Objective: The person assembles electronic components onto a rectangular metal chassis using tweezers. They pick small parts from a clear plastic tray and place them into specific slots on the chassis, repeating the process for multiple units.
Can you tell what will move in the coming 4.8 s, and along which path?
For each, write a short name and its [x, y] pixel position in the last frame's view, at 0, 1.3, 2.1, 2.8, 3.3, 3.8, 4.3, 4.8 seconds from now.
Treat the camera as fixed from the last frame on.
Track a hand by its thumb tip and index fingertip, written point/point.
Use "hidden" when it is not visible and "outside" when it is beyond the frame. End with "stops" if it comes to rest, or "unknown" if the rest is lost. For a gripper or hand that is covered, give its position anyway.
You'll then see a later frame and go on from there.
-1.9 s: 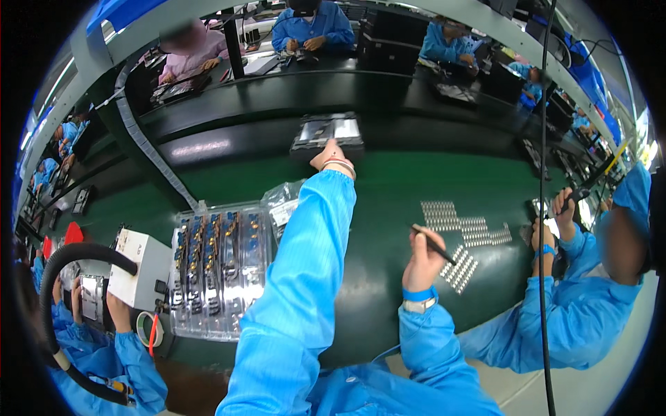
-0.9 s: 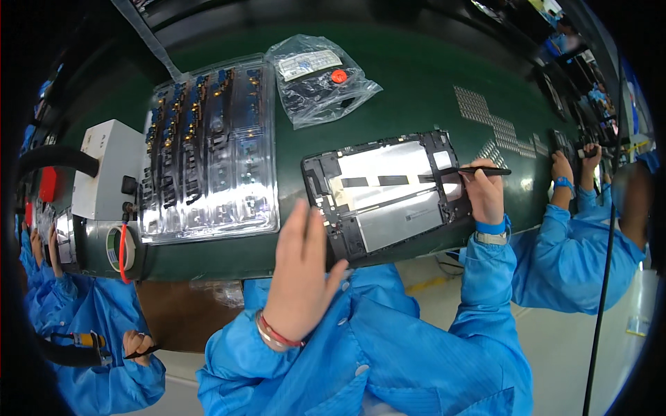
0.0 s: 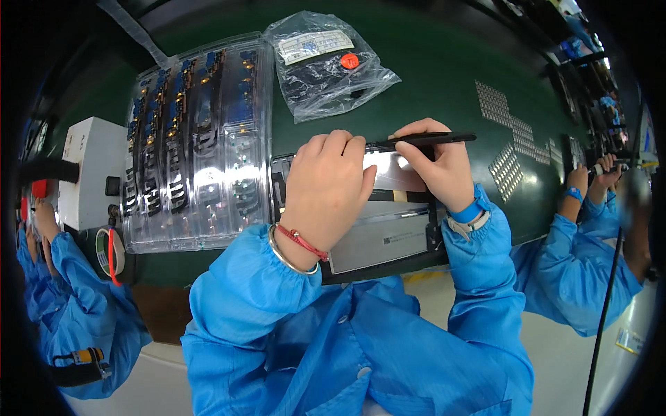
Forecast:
black tweezers: [429, 138] [485, 151] [448, 286] [433, 300] [394, 235] [363, 298] [345, 315] [339, 317]
black flex cable with small board: hidden hidden hidden [198, 101] [328, 225] [339, 224] [281, 277] [283, 282]
left hand: [367, 169]/[360, 142] [369, 201]/[374, 157] [260, 156]/[254, 145] [180, 91]/[175, 82] [323, 306]/[318, 307] [305, 257]/[312, 247] [173, 313]/[169, 308] [221, 316]/[216, 303]
right hand: [398, 146]/[396, 138] [460, 144]/[454, 145] [432, 261]/[442, 245] [398, 264]/[388, 261] [327, 247]/[311, 237] [327, 263]/[326, 251] [306, 308]/[302, 297] [297, 316]/[293, 304]

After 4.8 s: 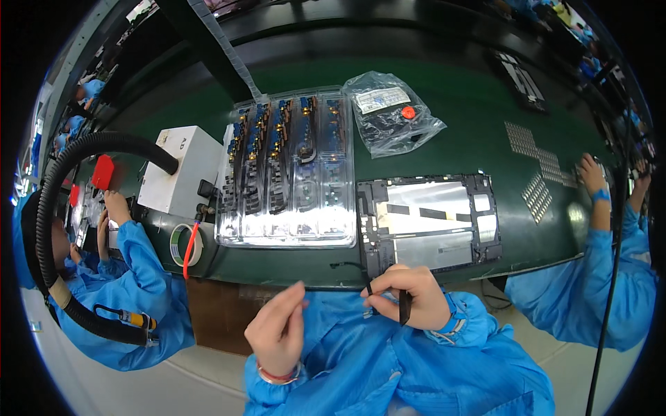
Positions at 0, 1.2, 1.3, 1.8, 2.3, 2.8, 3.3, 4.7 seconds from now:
black tweezers: [404, 306] [432, 332] [449, 318] [476, 307] [488, 208] [444, 219] [451, 221] [484, 197]
black flex cable with small board: [361, 275] [383, 282] [389, 281] [418, 272] [446, 174] [433, 180] [443, 183] [468, 180]
left hand: [299, 304]/[299, 290] [358, 286]/[364, 278] [324, 251]/[325, 243] [302, 200]/[303, 186] [416, 200]/[419, 154] [426, 200]/[414, 145] [427, 201]/[435, 149] [416, 211]/[432, 190]
right hand: [369, 305]/[367, 294] [384, 297]/[389, 283] [401, 286]/[405, 275] [431, 279]/[435, 268] [475, 182]/[472, 170] [447, 196]/[440, 181] [451, 199]/[445, 184] [486, 190]/[488, 177]

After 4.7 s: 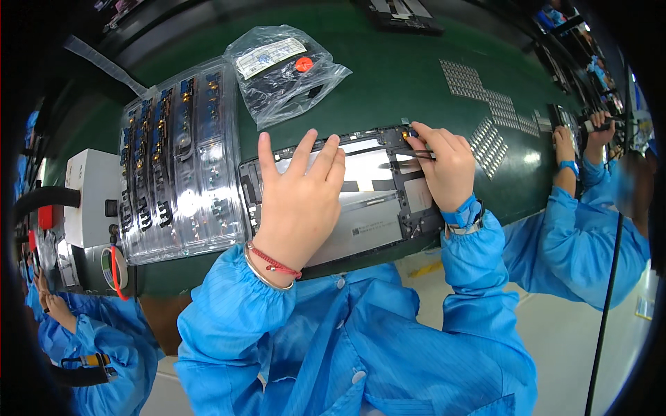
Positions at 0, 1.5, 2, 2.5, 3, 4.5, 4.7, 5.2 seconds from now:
tablet metal chassis: [349, 198] [329, 204] [339, 221] [356, 207] [400, 175] [337, 197] [344, 198] [419, 7]
black tweezers: [414, 153] [370, 181] [357, 189] [396, 181] hidden [456, 163] [454, 209] [466, 86]
black flex cable with small board: [387, 135] [361, 152] [361, 172] hidden hidden [377, 139] [379, 141] hidden
plastic bag of small black parts: [283, 75] [283, 75] [283, 75] [283, 75] [283, 75] [283, 75] [283, 75] [272, 62]
left hand: [322, 185]/[338, 155] [341, 307]/[361, 278] [340, 292]/[352, 266] [385, 266]/[382, 239] [386, 260]/[430, 246] [282, 291]/[265, 261] [284, 293]/[268, 264] [303, 103]/[294, 81]
right hand: [417, 144]/[417, 127] [384, 164]/[350, 140] [372, 173]/[355, 160] [411, 161]/[385, 124] [402, 80]/[419, 22] [439, 169]/[433, 144] [442, 208]/[444, 182] [505, 53]/[497, 53]

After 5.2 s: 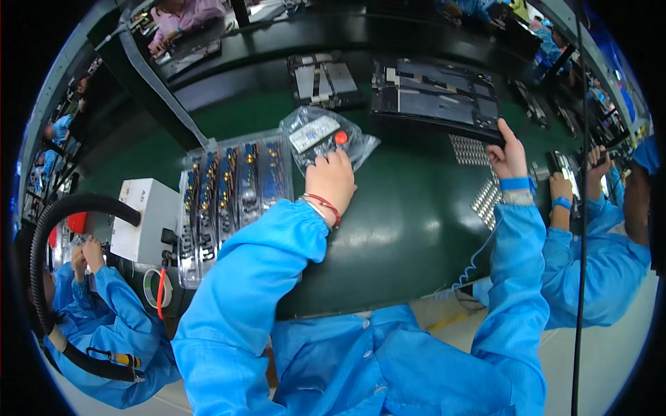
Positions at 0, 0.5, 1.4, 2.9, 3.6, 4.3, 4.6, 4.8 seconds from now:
tablet metal chassis: [435, 96] [406, 77] [300, 76] stops
black tweezers: [473, 156] [468, 89] [425, 66] [402, 198] [401, 200] [400, 201] [394, 199] [396, 197]
plastic bag of small black parts: [325, 139] [346, 167] [346, 175] stops
left hand: [347, 175]/[341, 156] [354, 213]/[360, 182] [339, 282]/[344, 253] [373, 245]/[362, 214] [372, 245]/[361, 214] [379, 249]/[380, 234] [401, 293]/[404, 284] [396, 309]/[392, 304]
right hand: [503, 123]/[496, 124] [452, 85]/[453, 94] [411, 75]/[406, 74] [379, 205]/[377, 196] stops

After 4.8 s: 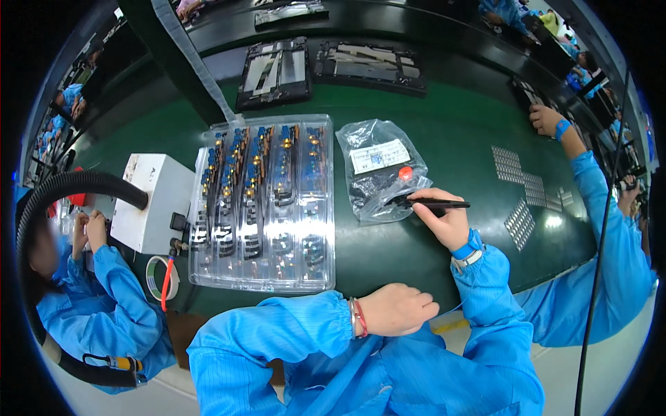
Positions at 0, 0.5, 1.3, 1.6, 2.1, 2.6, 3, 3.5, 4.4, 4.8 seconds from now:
left hand: [421, 318]/[419, 313] [413, 325]/[408, 318] stops

